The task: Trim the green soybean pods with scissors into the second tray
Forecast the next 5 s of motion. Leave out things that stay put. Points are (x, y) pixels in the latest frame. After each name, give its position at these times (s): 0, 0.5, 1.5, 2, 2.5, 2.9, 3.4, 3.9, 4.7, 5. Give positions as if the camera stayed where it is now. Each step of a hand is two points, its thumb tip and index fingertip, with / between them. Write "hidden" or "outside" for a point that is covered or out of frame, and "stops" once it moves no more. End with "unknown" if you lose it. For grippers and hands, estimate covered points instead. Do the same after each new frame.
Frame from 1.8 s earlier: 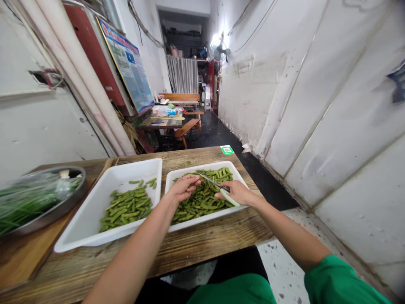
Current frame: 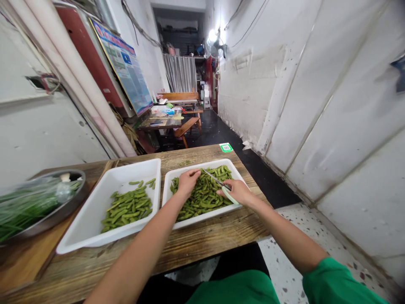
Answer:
scissors with pale green handles: (222, 184) (221, 186) (221, 191) (216, 184) (212, 183) (217, 190) (221, 186) (221, 186) (217, 190) (219, 193)
handful of green soybean pods: (197, 174) (200, 176) (201, 189) (192, 180) (191, 180) (194, 187) hidden hidden hidden hidden
left hand: (201, 173)/(201, 172) (206, 175)/(206, 175) (206, 186)/(204, 186) (197, 174)/(196, 175) (196, 175)/(195, 174) (197, 183)/(198, 183) (159, 175)/(159, 178) (189, 177)/(188, 179) (205, 184)/(204, 186) (206, 188)/(204, 190)
right hand: (219, 192)/(224, 191) (218, 194)/(222, 192) (218, 199)/(223, 197) (213, 194)/(217, 184) (209, 192)/(213, 184) (215, 198)/(219, 192) (221, 195)/(222, 188) (221, 196)/(224, 190) (214, 199)/(217, 192) (217, 200)/(222, 199)

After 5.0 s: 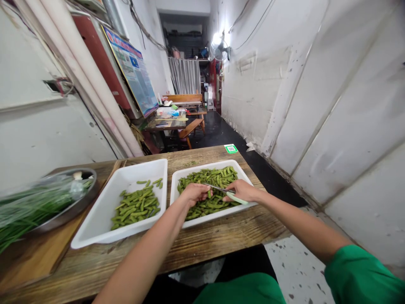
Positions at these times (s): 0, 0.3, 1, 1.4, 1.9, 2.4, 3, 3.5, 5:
scissors with pale green handles: (226, 193) (228, 185) (223, 186) (225, 191) (228, 193) (228, 193) (230, 188) (230, 186) (231, 183)
handful of green soybean pods: (206, 193) (198, 183) (201, 181) (203, 187) (206, 191) (207, 192) (193, 184) hidden hidden
left hand: (213, 188)/(211, 190) (201, 177)/(200, 177) (200, 179)/(199, 176) (203, 184)/(202, 181) (205, 188)/(205, 186) (207, 189)/(206, 186) (196, 180)/(196, 179) (182, 178)/(182, 177) (210, 176)/(210, 175)
right hand: (224, 200)/(230, 199) (226, 195)/(228, 187) (220, 196)/(224, 187) (223, 200)/(226, 196) (227, 203)/(231, 200) (227, 202)/(232, 199) (230, 198)/(231, 192) (229, 195)/(231, 191) (229, 194)/(229, 186)

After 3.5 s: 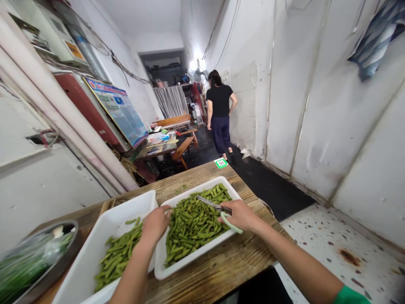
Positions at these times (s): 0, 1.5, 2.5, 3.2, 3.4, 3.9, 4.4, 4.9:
scissors with pale green handles: (220, 209) (219, 208) (218, 218) (216, 214) (217, 208) (217, 213) (222, 219) (228, 214)
handful of green soybean pods: hidden (193, 208) (198, 221) (190, 215) (192, 211) (196, 212) (203, 223) (187, 200)
left hand: (171, 211)/(171, 209) (197, 203)/(197, 203) (201, 217)/(201, 215) (192, 210)/(192, 208) (193, 208)/(192, 206) (198, 209)/(195, 207) (204, 220)/(203, 216) (189, 196)/(189, 196)
right hand: (220, 221)/(222, 215) (217, 221)/(219, 211) (214, 230)/(224, 225) (214, 224)/(218, 218) (215, 221)/(218, 209) (216, 226)/(220, 215) (220, 232)/(229, 227) (230, 227)/(233, 219)

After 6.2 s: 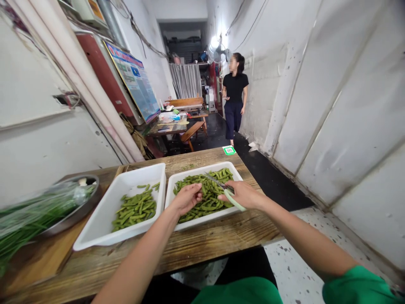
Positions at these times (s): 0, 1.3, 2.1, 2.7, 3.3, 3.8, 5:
scissors with pale green handles: (225, 187) (221, 191) (216, 191) (222, 196) (231, 194) (230, 193) (220, 190)
left hand: (204, 185)/(200, 190) (200, 189)/(200, 189) (197, 185)/(195, 182) (204, 194)/(202, 190) (177, 183)/(179, 183) (197, 182)/(197, 183) (209, 189)/(207, 190)
right hand: (220, 198)/(226, 192) (218, 200)/(225, 197) (212, 203)/(217, 193) (221, 206)/(228, 205) (230, 202)/(233, 194) (230, 201)/(232, 193) (215, 199)/(228, 201)

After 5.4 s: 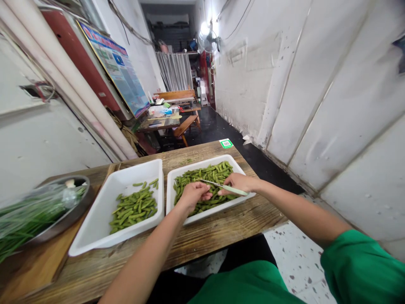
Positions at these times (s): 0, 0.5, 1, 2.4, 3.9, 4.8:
scissors with pale green handles: (223, 187) (223, 184) (220, 185) (234, 179) (230, 186) (227, 182)
handful of green soybean pods: (206, 189) (199, 181) (200, 182) (208, 185) (208, 184) (204, 179)
left hand: (213, 187)/(209, 189) (200, 179)/(198, 178) (201, 180)/(200, 179) (209, 188)/(212, 187) (215, 183)/(213, 183) (206, 177)/(205, 175)
right hand: (219, 197)/(231, 195) (219, 193)/(225, 189) (217, 196)/(222, 187) (232, 187)/(236, 185) (227, 197)/(232, 192) (223, 193)/(228, 184)

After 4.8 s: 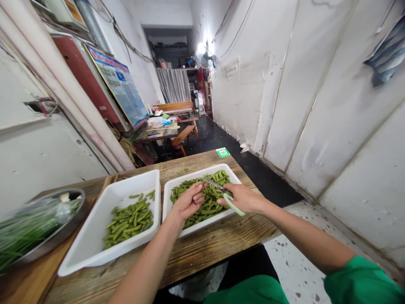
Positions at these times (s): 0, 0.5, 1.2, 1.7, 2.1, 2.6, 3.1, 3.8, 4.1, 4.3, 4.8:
scissors with pale green handles: (223, 192) (219, 192) (230, 186) (227, 187) (226, 190) (225, 193) (225, 192) (230, 193) (229, 192) (227, 190) (223, 196)
handful of green soybean pods: (201, 189) (201, 193) (188, 190) (204, 186) (200, 185) (202, 186) (203, 187) (204, 193) (198, 189) (200, 186) (207, 195)
left hand: (203, 186)/(201, 185) (206, 190)/(204, 188) (195, 184)/(193, 188) (209, 187)/(205, 189) (205, 182)/(203, 185) (207, 186)/(206, 185) (209, 187)/(208, 188) (208, 188)/(204, 192) (201, 186)/(200, 185) (203, 185)/(204, 183) (211, 190)/(211, 194)
right hand: (219, 202)/(224, 193) (216, 203)/(221, 194) (226, 194)/(231, 191) (226, 196)/(229, 191) (224, 199)/(226, 193) (223, 203)/(225, 193) (223, 203)/(225, 193) (229, 203)/(232, 199) (226, 202)/(231, 200) (223, 200)/(229, 198) (220, 206)/(229, 204)

